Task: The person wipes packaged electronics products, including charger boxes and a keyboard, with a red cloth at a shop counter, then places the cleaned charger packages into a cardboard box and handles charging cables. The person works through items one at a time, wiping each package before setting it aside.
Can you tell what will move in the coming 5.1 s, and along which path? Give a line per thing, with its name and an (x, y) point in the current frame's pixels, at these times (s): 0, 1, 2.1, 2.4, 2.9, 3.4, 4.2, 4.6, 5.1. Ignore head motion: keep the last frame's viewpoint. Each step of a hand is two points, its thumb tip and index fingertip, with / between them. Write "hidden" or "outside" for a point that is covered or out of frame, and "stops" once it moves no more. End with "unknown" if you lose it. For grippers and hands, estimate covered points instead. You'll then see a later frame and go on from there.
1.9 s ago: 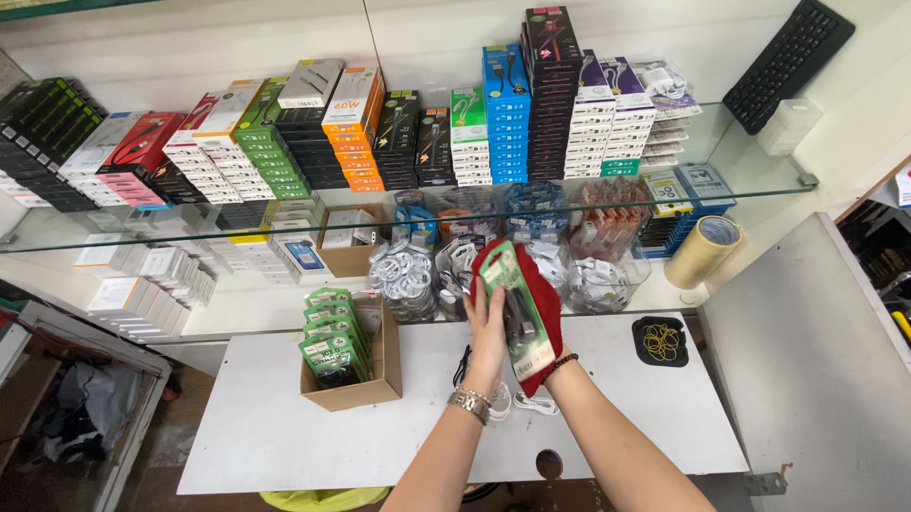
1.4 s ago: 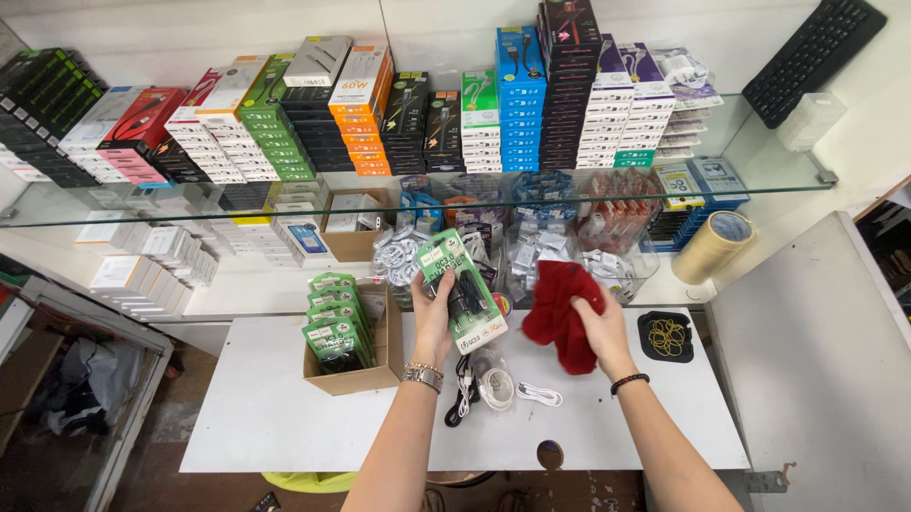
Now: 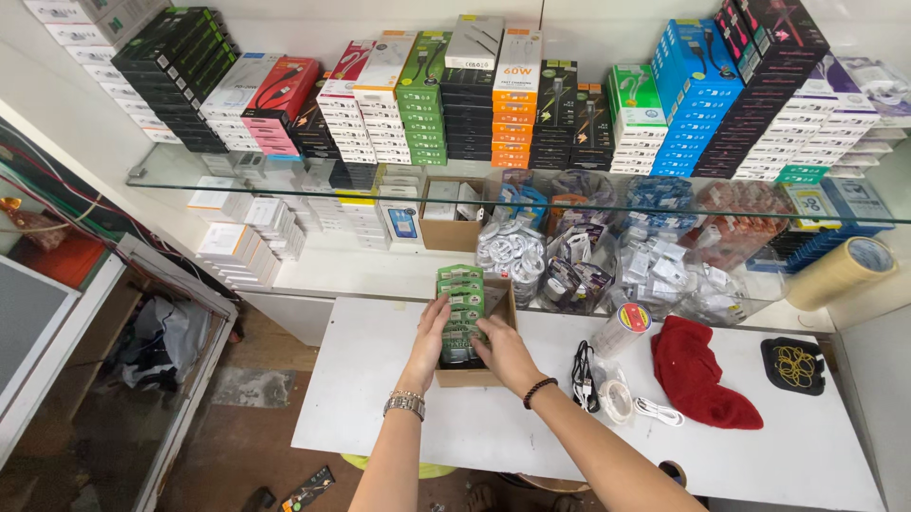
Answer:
clear tube with red lid: (621, 330) (621, 330) (621, 330) (621, 330) (621, 330) (617, 325) (490, 267) (491, 280) (496, 292)
coiled white cable in clear bag: (615, 398) (615, 398) (615, 398) (615, 398) (628, 396) (552, 332) (530, 362) stops
left hand: (447, 308)/(448, 293) (460, 286)/(459, 280) (562, 312)/(560, 308) (596, 374)/(584, 372) (615, 383)/(586, 355) (550, 328)/(537, 316) (536, 341)/(528, 335) (534, 343)/(525, 339) (531, 339)/(525, 331)
right hand: (473, 340)/(474, 328) (479, 346)/(481, 330) (585, 341)/(585, 344) (624, 388)/(628, 375) (634, 376)/(639, 376) (609, 325)/(611, 286) (482, 264)/(484, 225) (486, 284)/(479, 248) (502, 279)/(491, 268)

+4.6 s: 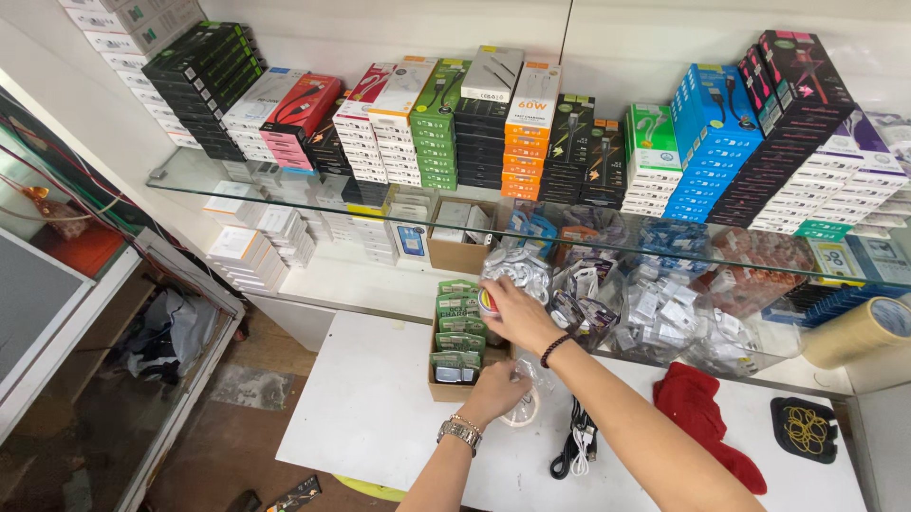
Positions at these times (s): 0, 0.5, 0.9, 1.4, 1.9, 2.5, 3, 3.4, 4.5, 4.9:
coiled white cable in clear bag: (520, 400) (520, 395) (539, 359) (530, 340) (488, 370) (496, 375) stops
bundled white cable: (656, 466) (656, 466) (656, 466) (656, 466) (656, 466) (656, 466) (648, 452) (641, 410) (612, 405) (618, 416)
long bundled black cable: (579, 414) (579, 414) (579, 414) (579, 414) (579, 414) (579, 414) (582, 404) (599, 399) (569, 348) (570, 344)
small bundled black cable: (589, 439) (589, 439) (589, 439) (589, 439) (589, 439) (589, 439) (596, 428) (609, 419) (598, 446) (598, 446)
small bundled white cable: (581, 451) (581, 451) (581, 451) (581, 451) (581, 451) (581, 451) (585, 440) (588, 432) (549, 419) (549, 419)
left hand: (529, 379)/(520, 373) (526, 374)/(521, 364) (536, 354)/(526, 327) (511, 338)/(493, 311) (469, 351)/(471, 320) (569, 381)/(564, 376) (600, 453)/(563, 406) (591, 443)/(579, 404) (572, 368)/(571, 346) (560, 369)/(553, 333)
right hand: (484, 314)/(481, 276) (501, 309)/(492, 297) (541, 329)/(537, 311) (536, 344)/(531, 337) (487, 367)/(476, 368) (600, 370)/(597, 361) (639, 463)/(645, 442) (612, 389)/(616, 403) (590, 393)/(599, 387) (571, 364)/(574, 358)

